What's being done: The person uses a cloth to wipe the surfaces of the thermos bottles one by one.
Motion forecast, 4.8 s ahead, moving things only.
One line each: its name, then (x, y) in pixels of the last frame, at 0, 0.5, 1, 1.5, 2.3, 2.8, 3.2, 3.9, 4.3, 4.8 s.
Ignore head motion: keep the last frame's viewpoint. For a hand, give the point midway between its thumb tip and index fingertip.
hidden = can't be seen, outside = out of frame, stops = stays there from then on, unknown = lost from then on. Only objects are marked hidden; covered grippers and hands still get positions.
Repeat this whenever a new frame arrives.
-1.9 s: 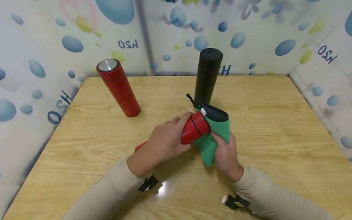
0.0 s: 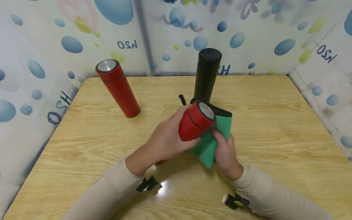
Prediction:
red thermos bottle: (180, 136) (182, 129) (181, 127) (167, 121) (166, 122) (142, 111) (129, 116) (118, 115) stops
green cloth with black trim: (213, 134) (197, 149) (197, 149) (191, 153) (194, 148) (193, 143) (194, 143) (195, 141) (194, 142) (202, 144)
left hand: (194, 124) (189, 117) (186, 113) (171, 111) (168, 110) (142, 99) (127, 103) (117, 106) (115, 106) (103, 130)
right hand: (208, 125) (192, 133) (190, 134) (189, 135) (193, 132) (196, 132) (197, 131) (198, 129) (198, 129) (206, 132)

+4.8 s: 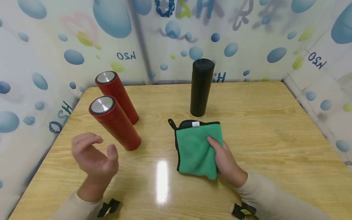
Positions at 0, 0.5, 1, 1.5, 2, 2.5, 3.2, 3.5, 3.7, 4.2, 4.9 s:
green cloth with black trim: (198, 149) (196, 155) (202, 154) (204, 151) (205, 146) (210, 142) (212, 137) (211, 137) (210, 137) (208, 138) (199, 139)
black thermos bottle: (201, 87) (201, 87) (201, 87) (201, 87) (187, 93) (173, 98) (171, 124) (178, 128) stops
left hand: (101, 138) (174, 96) (193, 81) (198, 79) (185, 84) (171, 91) (170, 117) (175, 123) (176, 123) (179, 121) (178, 120)
right hand: (201, 137) (200, 141) (208, 139) (210, 137) (213, 134) (217, 131) (218, 127) (217, 127) (215, 128) (211, 132) (191, 136)

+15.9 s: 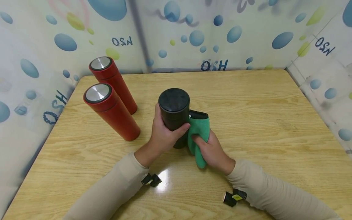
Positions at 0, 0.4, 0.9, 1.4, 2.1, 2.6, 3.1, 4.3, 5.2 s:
right hand: (188, 130) (188, 130) (188, 130) (188, 130) (187, 130) (188, 131) (188, 130) (189, 129) (195, 127)

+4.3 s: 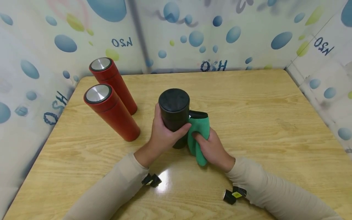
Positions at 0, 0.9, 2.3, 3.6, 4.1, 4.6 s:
green cloth with black trim: (199, 133) (202, 131) (215, 124) (202, 135) stops
black thermos bottle: (176, 119) (176, 118) (174, 121) (179, 120) (175, 122) (169, 116)
left hand: (177, 111) (177, 111) (187, 116) (180, 112) (174, 113) (168, 106)
right hand: (189, 129) (195, 127) (212, 120) (198, 128) (192, 129) (193, 136)

